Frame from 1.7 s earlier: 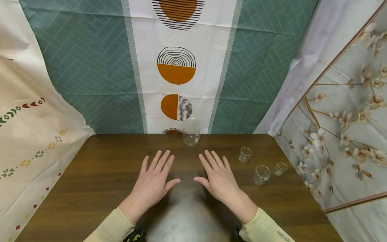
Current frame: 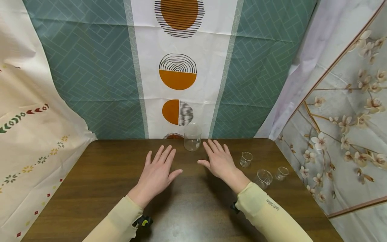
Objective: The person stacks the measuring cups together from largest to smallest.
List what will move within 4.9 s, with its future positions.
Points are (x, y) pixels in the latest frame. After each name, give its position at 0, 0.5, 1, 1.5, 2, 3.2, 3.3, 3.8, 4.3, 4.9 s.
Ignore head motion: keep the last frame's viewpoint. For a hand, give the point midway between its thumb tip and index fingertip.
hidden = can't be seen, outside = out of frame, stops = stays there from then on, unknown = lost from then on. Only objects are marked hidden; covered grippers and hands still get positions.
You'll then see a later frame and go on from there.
large clear glass beaker: (192, 137) (192, 137) (192, 137) (192, 137) (192, 137) (191, 141) (191, 141) (190, 143) (190, 147) (192, 151)
left hand: (176, 161) (177, 157) (180, 152) (182, 149) (185, 148) (185, 149) (185, 149) (185, 151) (185, 155) (186, 156)
right hand: (199, 152) (199, 148) (198, 143) (196, 140) (195, 140) (194, 144) (194, 144) (193, 147) (192, 152) (193, 159)

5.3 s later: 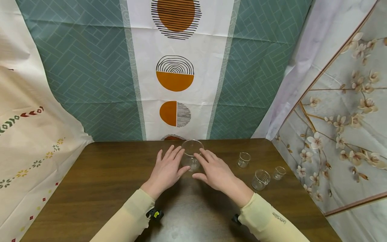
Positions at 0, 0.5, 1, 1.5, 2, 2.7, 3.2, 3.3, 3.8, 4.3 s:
large clear glass beaker: (192, 155) (192, 159) (192, 163) (190, 166) (190, 166) (190, 169) (189, 172) (189, 173) (189, 177) (189, 179)
left hand: (185, 159) (184, 163) (184, 168) (181, 172) (181, 173) (181, 175) stops
right hand: (192, 165) (193, 171) (192, 176) (190, 180) (194, 164) (192, 162) (192, 165) (192, 166) (194, 170) (193, 170)

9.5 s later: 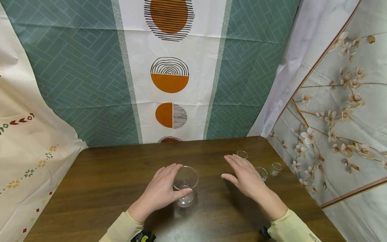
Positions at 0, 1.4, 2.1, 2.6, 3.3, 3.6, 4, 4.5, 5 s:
right hand: (222, 167) (239, 165) (246, 165) (248, 166) (249, 168) (250, 169) (251, 170) stops

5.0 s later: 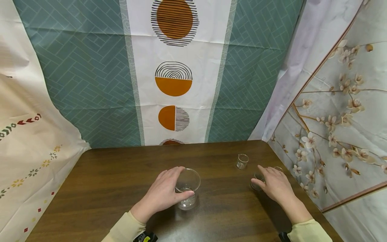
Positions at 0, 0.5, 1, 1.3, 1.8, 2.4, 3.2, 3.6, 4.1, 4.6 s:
medium clear glass beaker: (258, 182) (258, 182) (259, 181) (259, 181) (259, 181) (258, 180) (256, 179) (253, 178) (250, 178) (246, 177)
right hand: (254, 173) (256, 174) (257, 175) (257, 175) (257, 175) (256, 175) (253, 173) (251, 172) (247, 172) (242, 171)

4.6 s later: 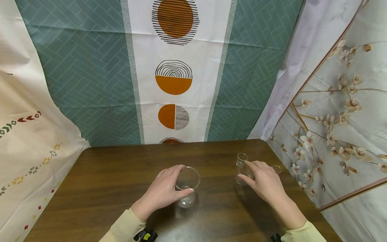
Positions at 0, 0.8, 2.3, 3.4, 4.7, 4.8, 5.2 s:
medium clear glass beaker: (245, 175) (237, 173) (220, 167) (208, 164) (200, 166) (199, 166) (196, 167)
right hand: (241, 170) (233, 168) (215, 163) (203, 161) (194, 162) stops

